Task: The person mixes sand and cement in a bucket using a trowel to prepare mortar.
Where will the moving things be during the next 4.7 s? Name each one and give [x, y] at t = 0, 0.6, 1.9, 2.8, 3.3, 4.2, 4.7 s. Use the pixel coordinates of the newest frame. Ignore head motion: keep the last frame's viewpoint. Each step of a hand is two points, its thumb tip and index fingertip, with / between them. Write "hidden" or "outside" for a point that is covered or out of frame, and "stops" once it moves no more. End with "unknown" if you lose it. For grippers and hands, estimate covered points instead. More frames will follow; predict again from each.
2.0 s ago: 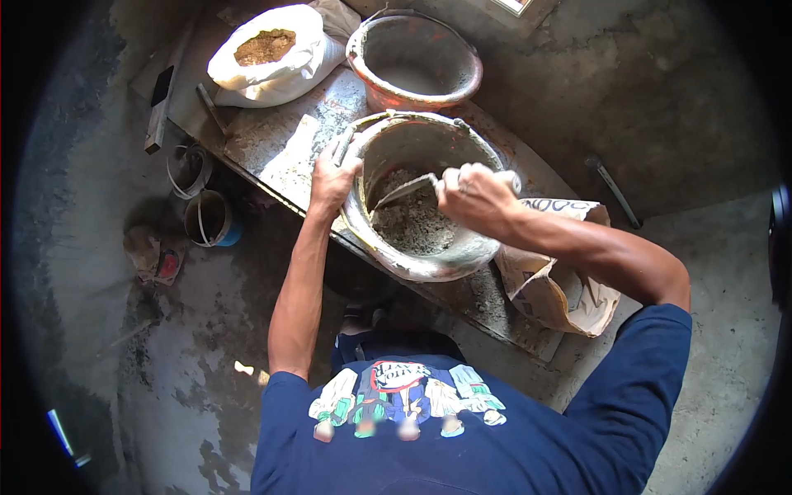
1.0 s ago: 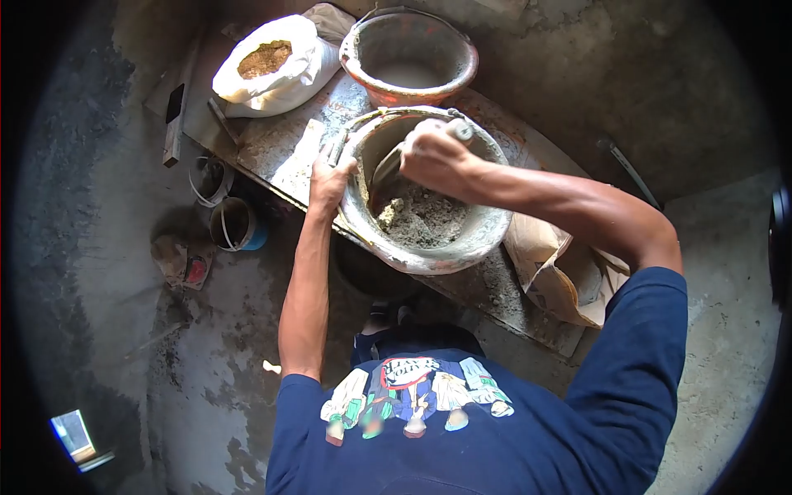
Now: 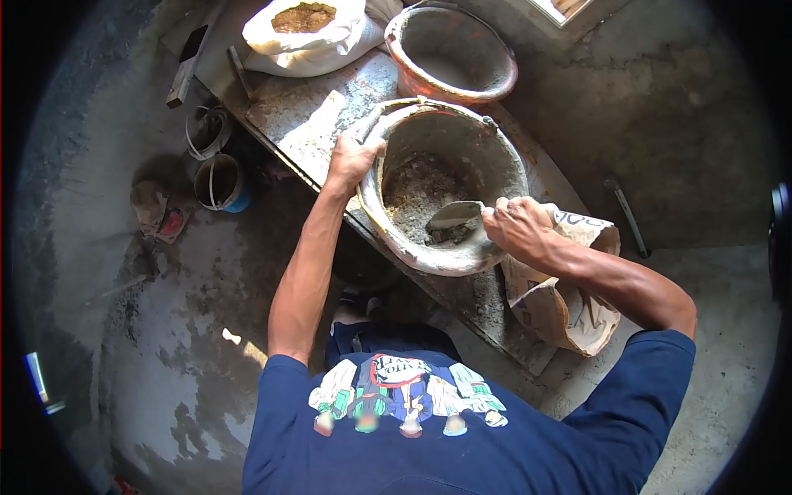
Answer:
wooden-handled metal trowel: [465, 213] [451, 194] [469, 200] [454, 185] [480, 166] [472, 223] [455, 238]
left hand: [384, 148]/[384, 132] [381, 147]/[384, 135] [384, 147]/[381, 128] [385, 147]/[381, 121] [384, 148]/[382, 128] [382, 142]/[379, 125] [382, 141]/[379, 117]
right hand: [497, 225]/[498, 223] [479, 214]/[482, 210] [491, 214]/[495, 211] [476, 208]/[487, 205] [504, 193]/[509, 192] [491, 230]/[502, 223] [462, 237]/[466, 248]

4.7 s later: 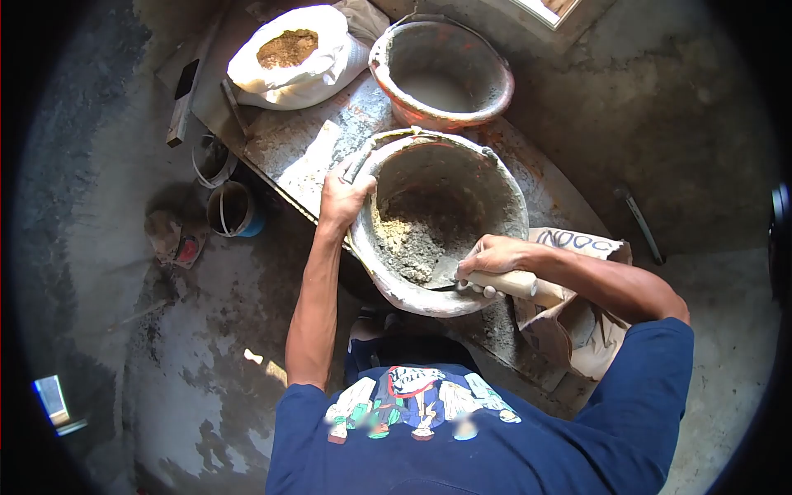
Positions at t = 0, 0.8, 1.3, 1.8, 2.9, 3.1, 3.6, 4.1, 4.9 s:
wooden-handled metal trowel: [453, 275] [424, 216] [449, 227] [489, 220] [476, 243] [467, 256] [440, 273] [400, 252] [454, 244]
left hand: [372, 180]/[369, 153] [372, 181]/[373, 157] [377, 180]/[378, 155] [377, 181]/[376, 152] [377, 166]/[380, 145] stops
right hand: [460, 274]/[465, 284] [457, 211]/[444, 222] [460, 226]/[462, 250] [498, 247]/[517, 252] [508, 237]/[508, 228] [499, 258]/[502, 256] [457, 285]/[464, 284] [409, 257]/[414, 262] [487, 246]/[479, 261]

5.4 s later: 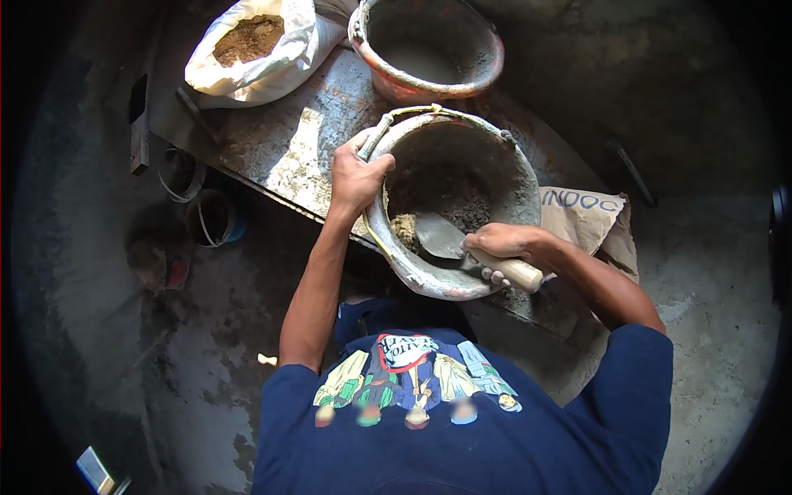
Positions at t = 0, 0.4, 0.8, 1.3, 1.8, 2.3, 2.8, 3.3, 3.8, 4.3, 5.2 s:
wooden-handled metal trowel: [453, 244] [498, 181] [475, 227] [479, 194] [473, 190] [458, 183] [498, 178] [462, 190] [495, 232] [484, 263] [453, 273]
left hand: [389, 157]/[389, 137] [389, 155]/[389, 136] [389, 155]/[389, 137] [387, 163]/[387, 136] [386, 167]/[391, 139] [389, 164]/[391, 136] [390, 163]/[385, 145] [381, 204]/[375, 178] [382, 196]/[379, 167] [385, 203]/[382, 172] [385, 206]/[382, 176]
right hand: [465, 244]/[474, 263] [511, 229]/[520, 222] [498, 263]/[511, 251] [490, 226]/[502, 221] [491, 219]/[505, 209] [497, 201]/[501, 198] [539, 203]/[541, 197] [495, 206]/[497, 202] [527, 237]/[534, 228] [498, 273]/[505, 280] [465, 278]/[470, 288]

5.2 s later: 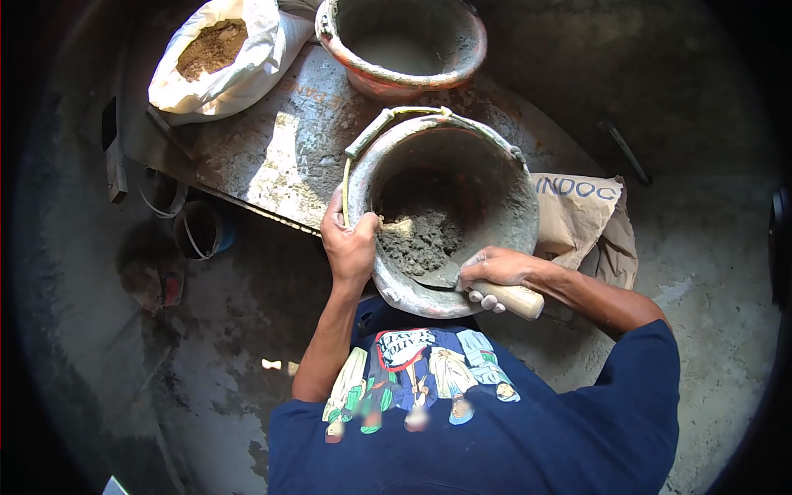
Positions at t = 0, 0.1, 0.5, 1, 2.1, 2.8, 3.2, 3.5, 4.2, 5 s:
wooden-handled metal trowel: [448, 278] [438, 273] [442, 231] [457, 238] [464, 214] [449, 259] [474, 245] [484, 188] [473, 190] [428, 258]
right hand: [461, 283]/[467, 293] [451, 281]/[457, 290] [460, 233]/[458, 243] [469, 240]/[477, 253] [494, 234]/[496, 233] [472, 277]/[478, 275] [499, 244]/[500, 262] [494, 227]/[502, 228] [492, 231]/[494, 229] [445, 248]/[448, 265]

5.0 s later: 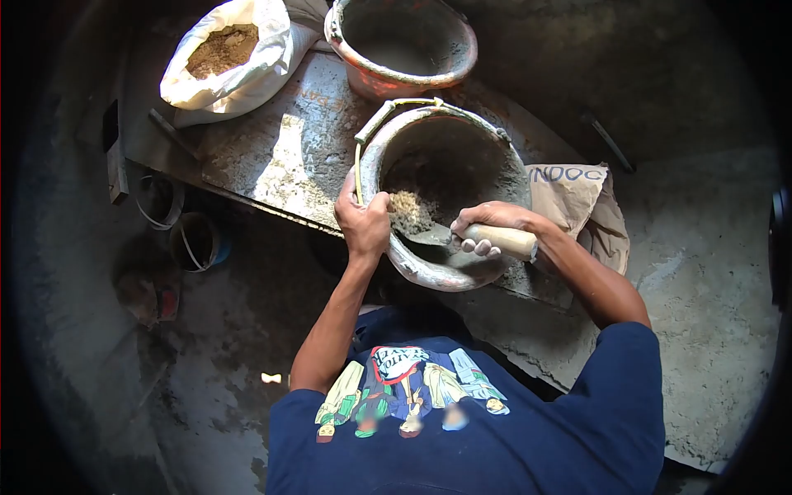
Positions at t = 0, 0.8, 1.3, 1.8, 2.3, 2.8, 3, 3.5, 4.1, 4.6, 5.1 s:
mortar-crusted grey mixing bucket: [445, 198] [445, 201] [452, 200] [449, 197] [428, 194] [424, 191] [422, 191] [418, 190] [413, 190] [417, 189] [444, 196]
wooden-handled metal trowel: [439, 236] [447, 221] [495, 208] [514, 213] [648, 230] [586, 204] [580, 221] [580, 221] [564, 236] [614, 223] [628, 244]
left hand: [380, 199]/[371, 168] [382, 198]/[375, 170] [385, 198]/[377, 167] [381, 198]/[371, 175] [366, 191]/[362, 186] [361, 191]/[367, 199] [358, 189]/[364, 197] [358, 191]/[359, 197] [351, 191]/[350, 197] [351, 189]/[355, 197] [378, 201]/[365, 181]
right hand: [455, 226]/[458, 242] [456, 218]/[459, 237] [522, 273]/[528, 243] [532, 273]/[538, 243] [649, 280]/[655, 265] [593, 227]/[593, 217] [589, 240]/[589, 236] [583, 236]/[587, 226] [568, 250]/[561, 241] [629, 249]/[621, 241] [646, 285]/[642, 279]

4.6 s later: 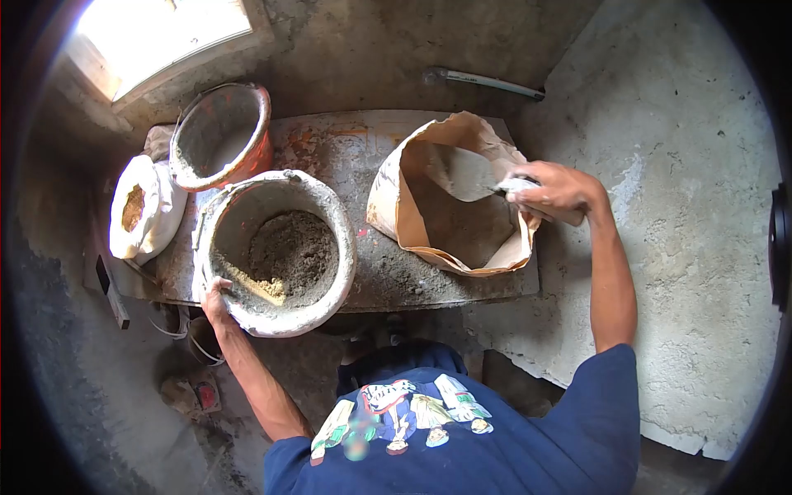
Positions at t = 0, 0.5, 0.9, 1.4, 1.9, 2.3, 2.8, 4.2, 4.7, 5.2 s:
mortar-crusted grey mixing bucket: [276, 252] [281, 252] [268, 259] [263, 261] [260, 262] [265, 260] [259, 263] stops
wooden-handled metal trowel: [475, 178] [447, 207] [296, 266] [288, 266] [295, 261] [297, 255] [280, 252] [275, 282] [283, 277] [259, 245]
left hand: [218, 278]/[224, 282] [227, 281]/[220, 270] [223, 280]/[214, 263] [224, 280]/[217, 264] [222, 280]/[213, 265] [226, 280]/[216, 257] [223, 281]/[214, 266] [224, 281]/[213, 258] [224, 279]/[216, 263] [223, 279]/[215, 265]
right hand: [514, 199]/[509, 192] [508, 252]/[508, 242] [330, 298]/[336, 274] [319, 294]/[327, 267] [331, 296]/[338, 270] [333, 291]/[336, 266] [324, 286]/[301, 254] [312, 298]/[287, 281] [321, 272]/[303, 263] [293, 259]/[275, 239]

